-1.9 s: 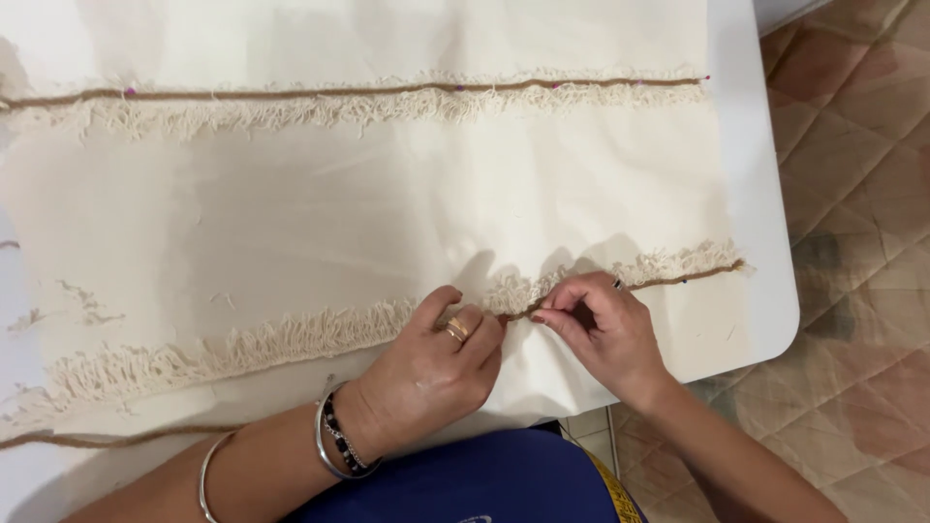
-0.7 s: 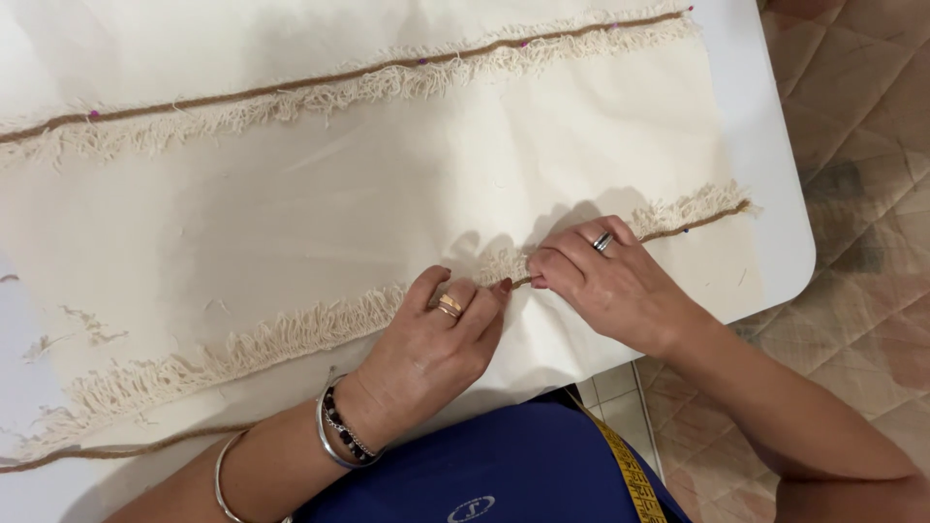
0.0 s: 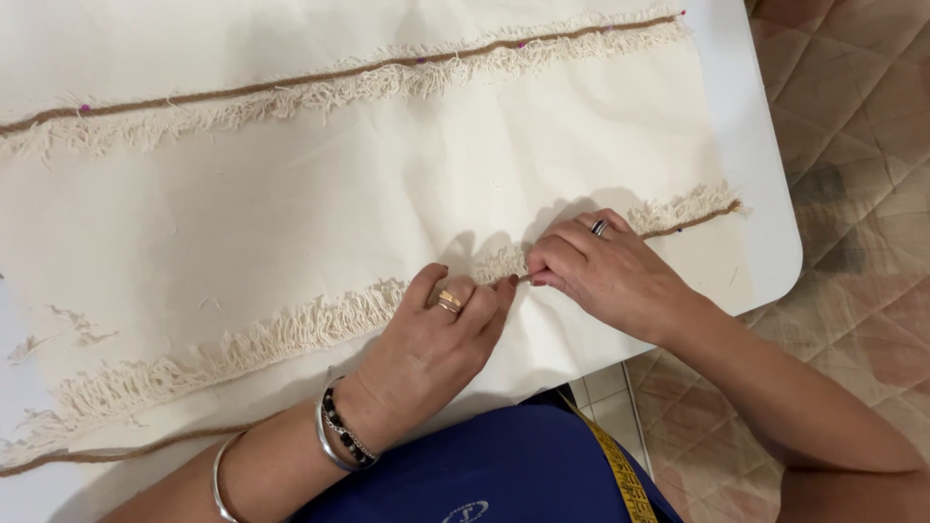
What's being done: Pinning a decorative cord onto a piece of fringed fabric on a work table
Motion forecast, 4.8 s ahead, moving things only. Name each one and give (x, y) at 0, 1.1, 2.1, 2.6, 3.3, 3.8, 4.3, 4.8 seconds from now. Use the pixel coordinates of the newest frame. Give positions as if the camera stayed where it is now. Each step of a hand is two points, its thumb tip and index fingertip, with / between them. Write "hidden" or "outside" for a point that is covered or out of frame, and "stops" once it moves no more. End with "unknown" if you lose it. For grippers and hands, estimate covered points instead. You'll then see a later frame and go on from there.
long brown decorative cord: (519, 279) (522, 280) (525, 280) (527, 278) (530, 282) (530, 279) (516, 288) (449, 309)
dark-headed sewing pin: (526, 278) (525, 279) (532, 280) (619, 248) stops
left hand: (480, 311)/(513, 279) (481, 303)/(515, 274) (497, 295)/(517, 271) (496, 295)/(521, 270) (500, 296)/(525, 270) (493, 298)/(524, 271) (457, 308)/(500, 275) (401, 323)/(426, 293)
right hand: (537, 278)/(542, 272) (534, 276)/(541, 275) (544, 285)/(546, 275) (553, 297)/(557, 271) (555, 317)/(565, 272) (566, 296)/(583, 261) (542, 294)/(542, 276) (509, 293)/(496, 290)

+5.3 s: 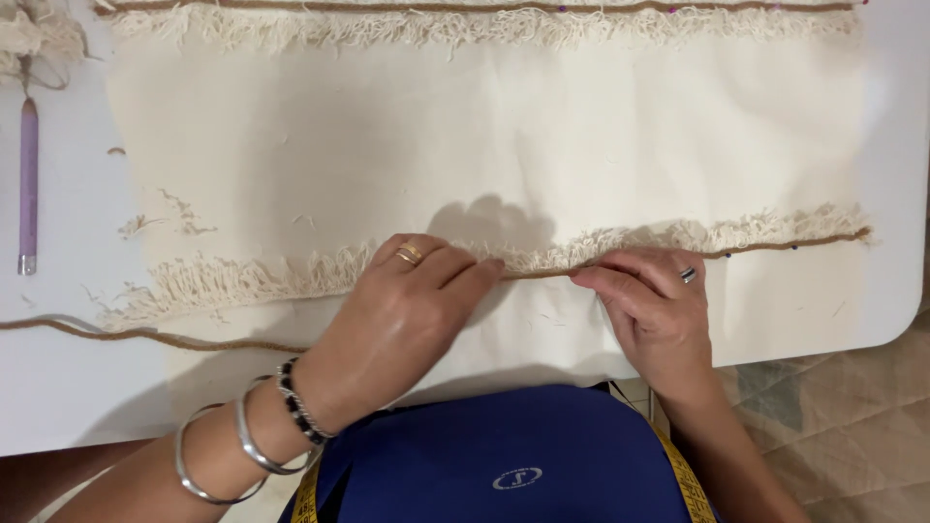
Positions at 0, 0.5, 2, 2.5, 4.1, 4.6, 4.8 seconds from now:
long brown decorative cord: (516, 275) (482, 277) (462, 278) (463, 273) (508, 276) (489, 281) (503, 276)
left hand: (468, 284)/(493, 272) (417, 286)/(447, 270) (386, 287)/(407, 276) (374, 291)/(414, 270) (260, 94)/(272, 84) (380, 170)/(392, 166) (411, 199)/(405, 177)
right hand: (593, 274)/(577, 275) (596, 275)/(569, 277) (564, 269)/(539, 276) (557, 277)/(542, 269) (564, 278)/(553, 276) (570, 285)/(571, 264) (580, 279)/(591, 249)

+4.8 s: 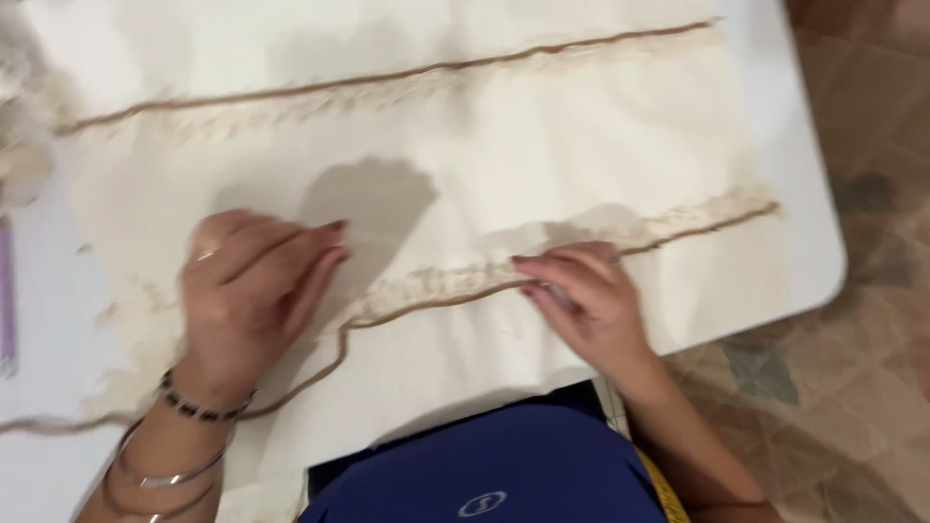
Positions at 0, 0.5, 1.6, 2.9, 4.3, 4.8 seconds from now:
long brown decorative cord: (450, 302) (444, 302) (446, 300) (421, 307) (424, 305) (432, 302)
left hand: (347, 248)/(337, 231) (395, 317)/(416, 306) (387, 314)/(414, 301) (361, 328)/(384, 330) (384, 315)/(400, 312) (386, 320)/(408, 302)
right hand: (523, 293)/(522, 264) (517, 294)/(506, 284) (520, 284)/(503, 281) (493, 288)/(459, 299) (463, 299)/(445, 310) (490, 289)/(463, 301)

